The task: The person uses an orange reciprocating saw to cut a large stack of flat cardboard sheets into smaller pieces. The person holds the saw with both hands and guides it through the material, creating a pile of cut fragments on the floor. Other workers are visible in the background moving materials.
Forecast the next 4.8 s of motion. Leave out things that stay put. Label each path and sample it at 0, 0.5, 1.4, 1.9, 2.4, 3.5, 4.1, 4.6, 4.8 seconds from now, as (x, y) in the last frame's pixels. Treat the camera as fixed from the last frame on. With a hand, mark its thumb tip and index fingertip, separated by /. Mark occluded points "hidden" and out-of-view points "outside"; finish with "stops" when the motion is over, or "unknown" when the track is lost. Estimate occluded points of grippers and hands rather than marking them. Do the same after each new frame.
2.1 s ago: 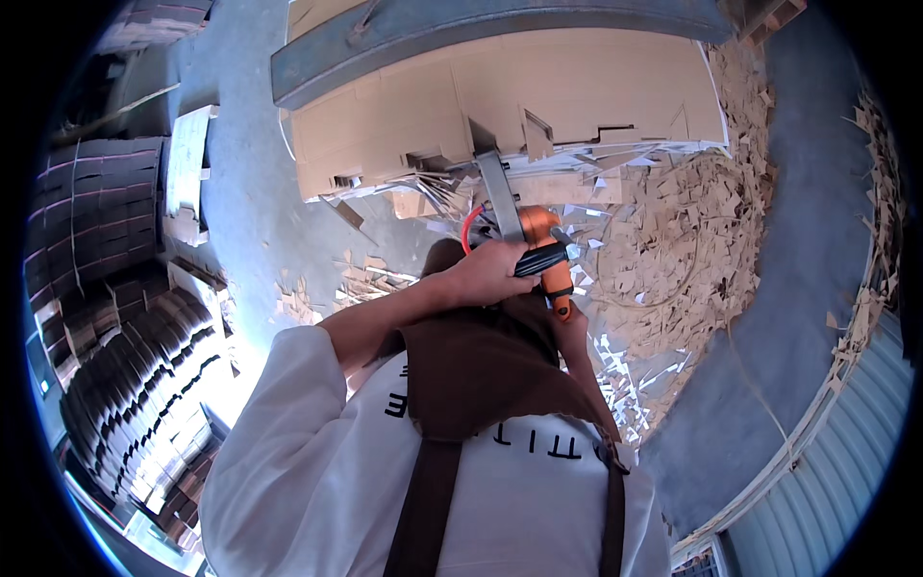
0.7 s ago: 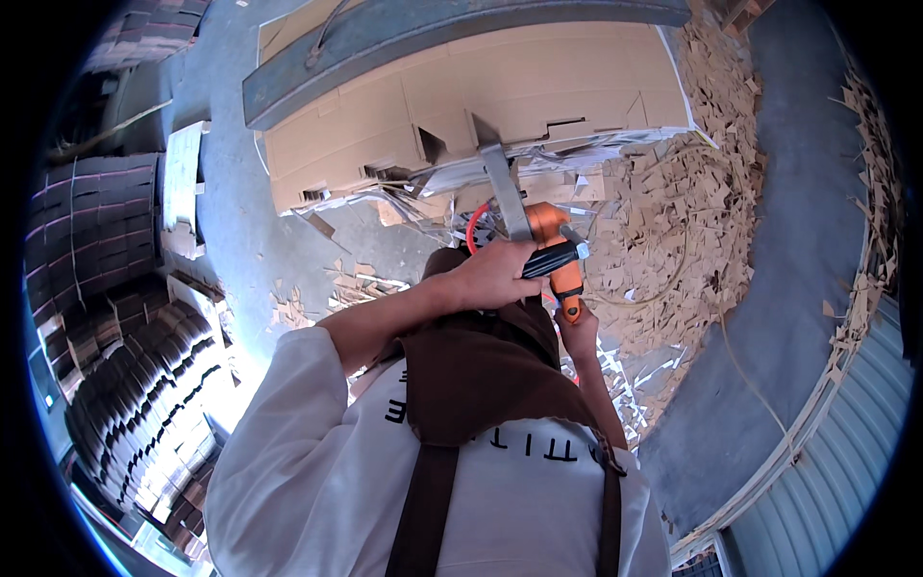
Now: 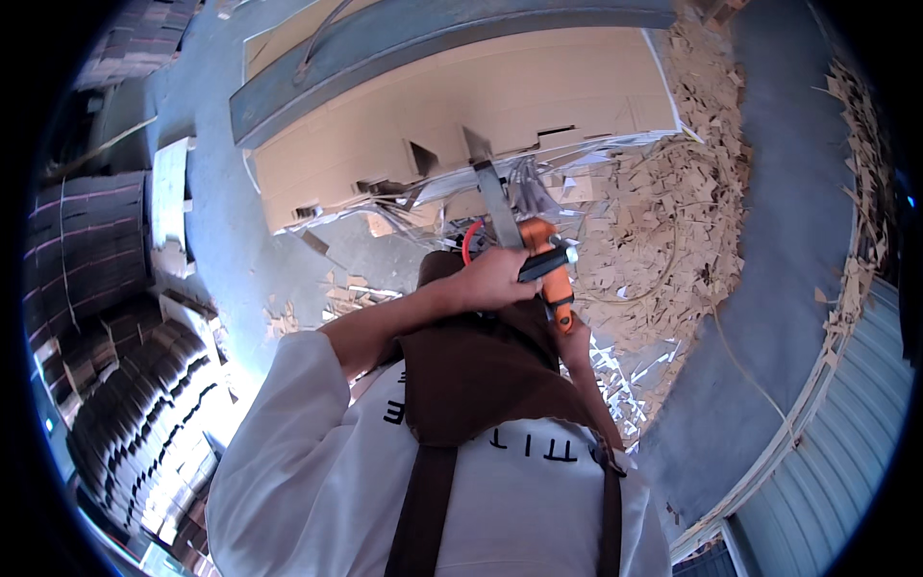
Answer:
orange power saw: (535, 239) (589, 224) (585, 226) (582, 222) (586, 237) (641, 217) (634, 212) (630, 212) (625, 211)
left hand: (538, 289)/(527, 271) (605, 277)/(585, 261) (607, 272)/(590, 258) (601, 263)/(587, 252) (611, 280)/(595, 267) (669, 269)/(653, 250) (667, 263)/(648, 248) (655, 258)/(639, 243) (654, 259)/(638, 246)
right hand: (552, 320)/(560, 316) (599, 307)/(607, 305) (602, 303)/(609, 299) (599, 299)/(604, 296) (604, 314)/(610, 311) (632, 297)/(637, 292) (631, 294)/(635, 291) stops

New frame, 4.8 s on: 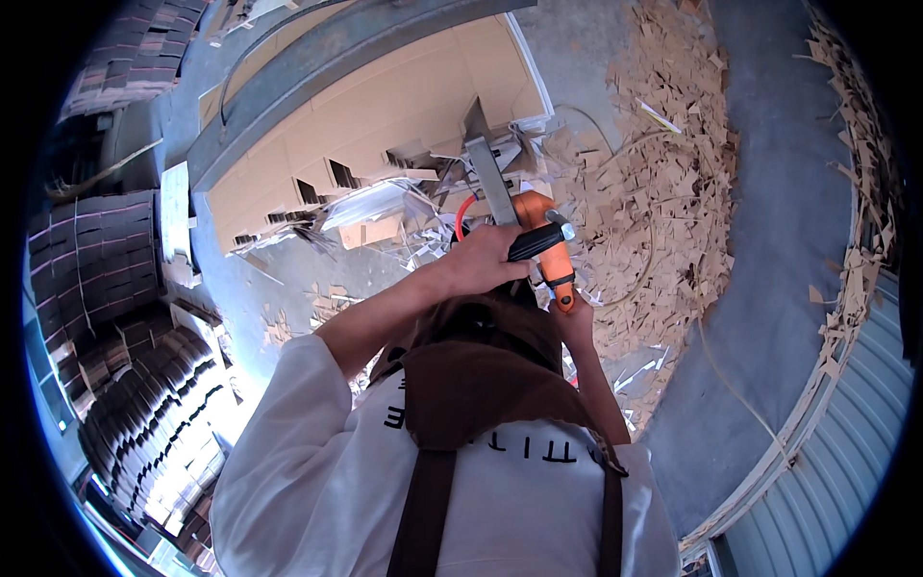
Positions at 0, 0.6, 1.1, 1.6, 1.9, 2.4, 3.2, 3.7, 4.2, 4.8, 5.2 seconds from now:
orange power saw: (531, 215) (529, 215) (576, 245) (614, 179) (605, 170) (606, 172) (602, 179) (595, 214) (546, 223) (515, 235) (487, 241)
left hand: (532, 267)/(521, 253) (526, 253)/(520, 242) (575, 306)/(567, 278) (652, 227)/(628, 217) (643, 206)/(627, 195) (639, 206)/(624, 200) (633, 204)/(616, 200) (619, 252)/(601, 241) (545, 265)/(535, 250) (521, 284)/(510, 267) (476, 279)/(471, 264)
right hand: (551, 302)/(561, 298) (550, 301)/(559, 298) (589, 336)/(597, 330) (648, 265)/(654, 260) (648, 252)/(655, 247) (648, 255)/(655, 249) (644, 262)/(650, 256) (629, 290)/(635, 286) (571, 307)/(579, 305) (553, 313)/(561, 310) (518, 318)/(527, 316)

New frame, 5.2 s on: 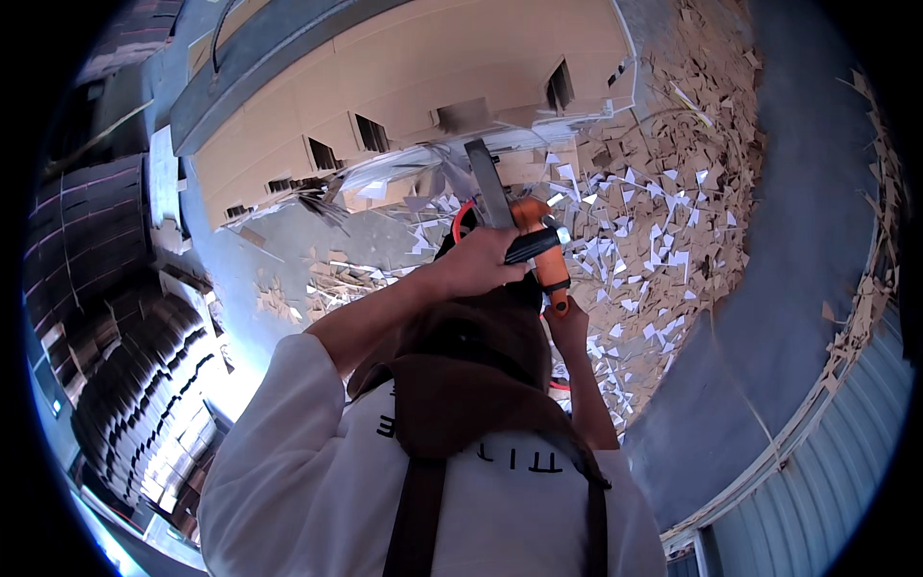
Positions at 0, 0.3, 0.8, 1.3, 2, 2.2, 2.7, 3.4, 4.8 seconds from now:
orange power saw: (528, 221) (522, 213) (513, 207) (516, 208) (471, 230) (470, 223) (463, 217) (463, 219) (430, 217)
left hand: (525, 269)/(517, 250) (512, 266)/(504, 248) (508, 255)/(500, 238) (515, 256)/(508, 238) (468, 290)/(460, 268) (454, 284)/(448, 263) (450, 275)/(445, 257) (452, 271)/(446, 255) (415, 280)/(418, 259)
right hand: (549, 305)/(558, 303) (535, 301)/(544, 301) (528, 292)/(538, 288) (531, 290)/(541, 283) (507, 309)/(517, 302) (501, 303)/(510, 299) (496, 301)/(507, 297) (496, 298)/(507, 292) (495, 293)/(507, 282)

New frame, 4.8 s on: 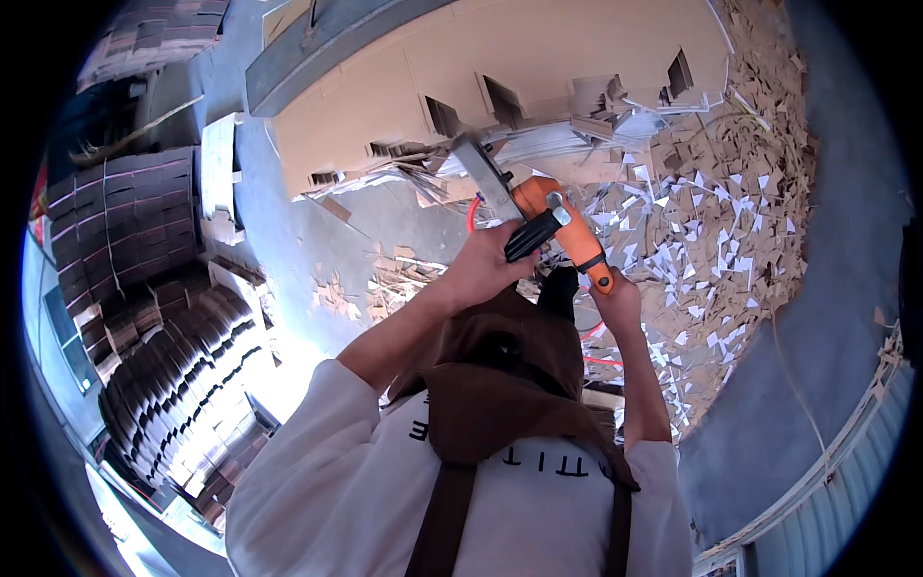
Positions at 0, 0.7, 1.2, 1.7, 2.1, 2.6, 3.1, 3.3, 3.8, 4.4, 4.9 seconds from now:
orange power saw: (537, 202) (536, 200) (533, 198) (533, 200) (537, 202) (576, 207) (523, 239) (485, 227) (479, 228) (485, 216) (489, 212)
left hand: (534, 260)/(534, 239) (533, 259)/(526, 240) (529, 253)/(526, 236) (532, 252)/(526, 239) (535, 249)/(531, 234) (571, 255)/(564, 240) (520, 300)/(513, 280) (473, 287)/(468, 268) (450, 281)/(446, 265) (458, 263)/(460, 251) (469, 248)/(466, 238)
right hand: (592, 287)/(603, 276) (585, 282)/(596, 268) (581, 283)/(591, 271) (579, 286)/(590, 273) (578, 289)/(588, 279) (603, 295)/(611, 289) (571, 317)/(581, 307) (537, 308)/(548, 300) (511, 317)/(525, 311) (515, 305)/(527, 301) (518, 295)/(529, 291)

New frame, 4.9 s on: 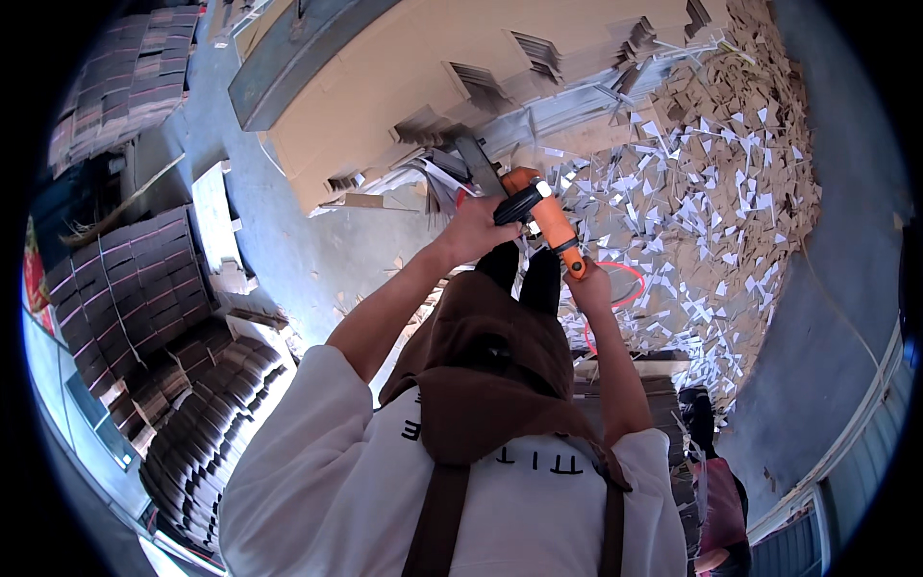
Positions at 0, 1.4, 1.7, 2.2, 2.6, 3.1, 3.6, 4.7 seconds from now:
orange power saw: (522, 190) (563, 186) (566, 177) (569, 166) (569, 162) (581, 176) (608, 159) (603, 154)
left hand: (516, 229)/(509, 220) (571, 231)/(556, 219) (577, 222)/(564, 213) (590, 209)/(574, 203) (592, 207)/(577, 197) (604, 218)/(594, 206) (635, 201)/(618, 192) (630, 195)/(614, 188)
right hand: (567, 274)/(577, 267) (607, 270)/(617, 263) (611, 262)/(620, 250) (626, 241)/(631, 226) (626, 237)/(631, 221) (634, 252)/(640, 238) (649, 242)/(656, 230) (647, 234)/(653, 222)

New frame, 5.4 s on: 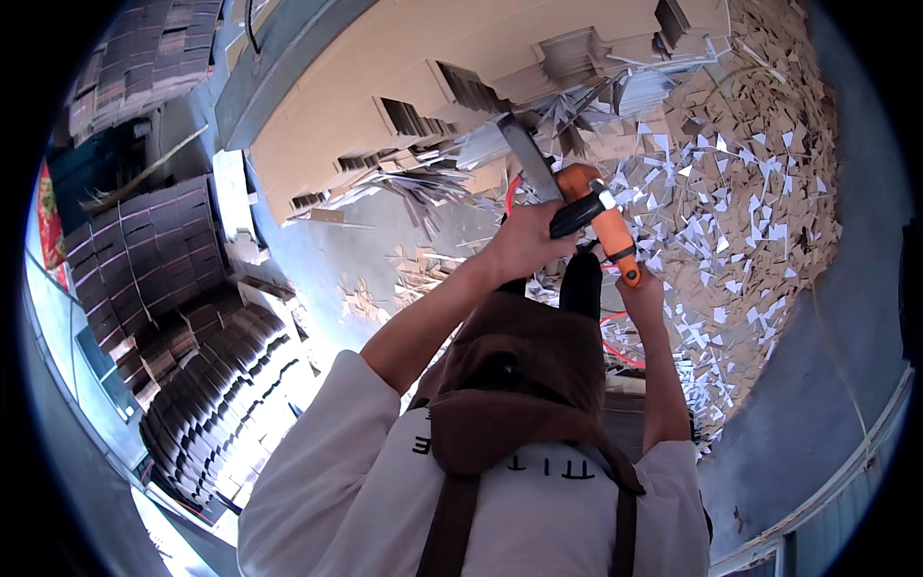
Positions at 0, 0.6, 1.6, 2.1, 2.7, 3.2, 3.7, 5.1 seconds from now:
orange power saw: (577, 189) (541, 187) (539, 173) (578, 205) (685, 167) (744, 153) (748, 132) (719, 144)
left hand: (574, 238)/(565, 224) (537, 233)/(530, 223) (531, 218)/(525, 205) (567, 238)/(573, 224) (712, 222)/(699, 206) (776, 202)/(765, 186) (796, 176)/(781, 166) (754, 200)/(736, 182)
right hand: (620, 279)/(629, 267) (600, 276)/(611, 253) (587, 260)/(596, 250) (616, 301)/(627, 294) (706, 274)/(713, 268) (755, 259)/(760, 256) (773, 232)/(778, 226) (751, 239)/(755, 231)

